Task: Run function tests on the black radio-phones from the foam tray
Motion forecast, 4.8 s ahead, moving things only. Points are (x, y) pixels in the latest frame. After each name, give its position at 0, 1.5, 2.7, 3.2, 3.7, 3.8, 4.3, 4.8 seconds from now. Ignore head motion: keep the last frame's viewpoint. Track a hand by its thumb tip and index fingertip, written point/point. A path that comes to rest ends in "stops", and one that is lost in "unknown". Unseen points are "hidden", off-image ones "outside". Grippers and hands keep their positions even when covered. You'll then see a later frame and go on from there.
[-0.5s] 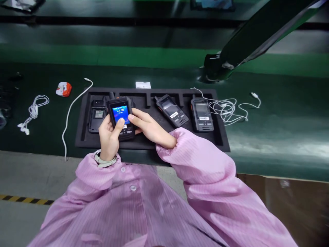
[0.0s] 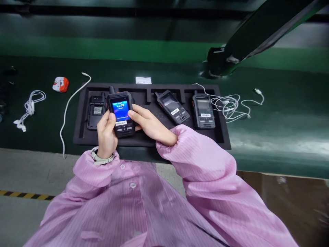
black radio-phone: (121, 115) (127, 116) stops
left hand: (116, 112)/(118, 121) (119, 115)/(125, 115) (119, 115)/(125, 119) (118, 116)/(126, 114) (119, 115)/(123, 121) (118, 115)/(123, 122) (118, 114)/(125, 119) (120, 115)/(127, 115)
right hand: (126, 111)/(122, 115) (133, 103)/(124, 102) (126, 122)/(126, 108) (129, 119)/(127, 103) (128, 122)/(126, 104) (129, 123)/(126, 106) (131, 117)/(125, 105) (133, 114)/(126, 108)

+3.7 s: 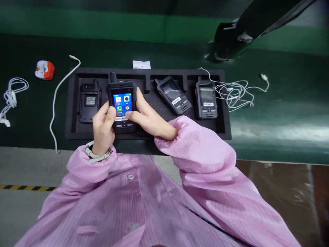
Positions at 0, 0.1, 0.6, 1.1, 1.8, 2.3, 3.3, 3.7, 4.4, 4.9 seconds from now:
left hand: (113, 106)/(118, 113) (112, 106)/(118, 114) (112, 105)/(120, 111) (114, 107)/(123, 106) (114, 107)/(123, 106) (114, 107)/(122, 107) (114, 108)/(123, 103) stops
right hand: (124, 114)/(121, 93) (125, 116)/(121, 95) (127, 108)/(120, 94) (130, 105)/(121, 98) (128, 104)/(119, 95) (128, 102)/(119, 93) (125, 106)/(119, 94) (129, 100)/(120, 92) (128, 108)/(124, 99) (127, 105)/(122, 74)

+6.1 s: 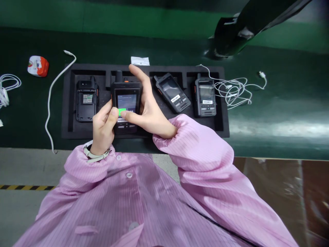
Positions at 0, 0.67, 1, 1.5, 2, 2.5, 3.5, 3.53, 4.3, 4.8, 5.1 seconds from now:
right hand: (119, 112)/(126, 65) (127, 106)/(122, 75) (132, 108)/(124, 76) (133, 92)/(124, 79) (121, 110)/(124, 74) (129, 105)/(123, 77) (127, 106)/(123, 78) (128, 106)/(123, 78) (129, 104)/(124, 78) (129, 101)/(123, 78) (135, 87)/(122, 78)

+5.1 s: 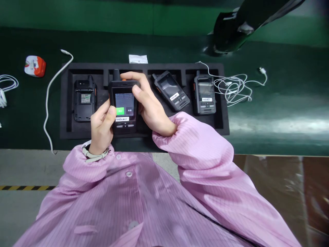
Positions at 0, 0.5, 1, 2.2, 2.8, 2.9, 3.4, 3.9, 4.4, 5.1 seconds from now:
left hand: (114, 106)/(123, 97) (113, 106)/(123, 97) (114, 106)/(123, 96) (114, 106)/(125, 104) (114, 106)/(124, 103) (114, 106)/(124, 102) (114, 106)/(123, 96) stops
right hand: (133, 86)/(119, 77) (127, 103)/(121, 77) (122, 107)/(120, 77) (115, 115)/(119, 73) (114, 114)/(119, 73) (114, 114)/(119, 73) (114, 114)/(119, 73) (124, 110)/(121, 75) (128, 104)/(121, 76) (128, 105)/(121, 75)

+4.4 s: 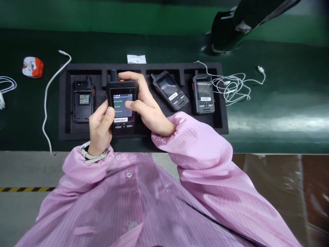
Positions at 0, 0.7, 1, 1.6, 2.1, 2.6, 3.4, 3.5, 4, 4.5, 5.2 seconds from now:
left hand: (111, 107)/(120, 96) (111, 107)/(120, 96) (112, 107)/(121, 98) (111, 105)/(120, 101) (112, 104)/(120, 105) (112, 105)/(120, 104) (111, 104)/(120, 100) stops

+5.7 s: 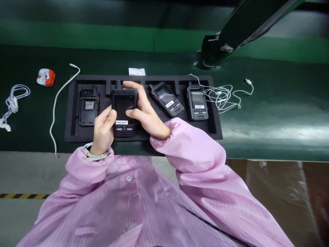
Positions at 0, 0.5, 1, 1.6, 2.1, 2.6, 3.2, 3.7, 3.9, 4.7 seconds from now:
right hand: (127, 113)/(123, 84) (127, 112)/(124, 84) (128, 109)/(124, 84) (123, 112)/(124, 83) (128, 110)/(124, 86) (128, 110)/(124, 86) (128, 112)/(124, 86) (129, 112)/(124, 86) (129, 112)/(124, 86) (130, 98)/(121, 84)

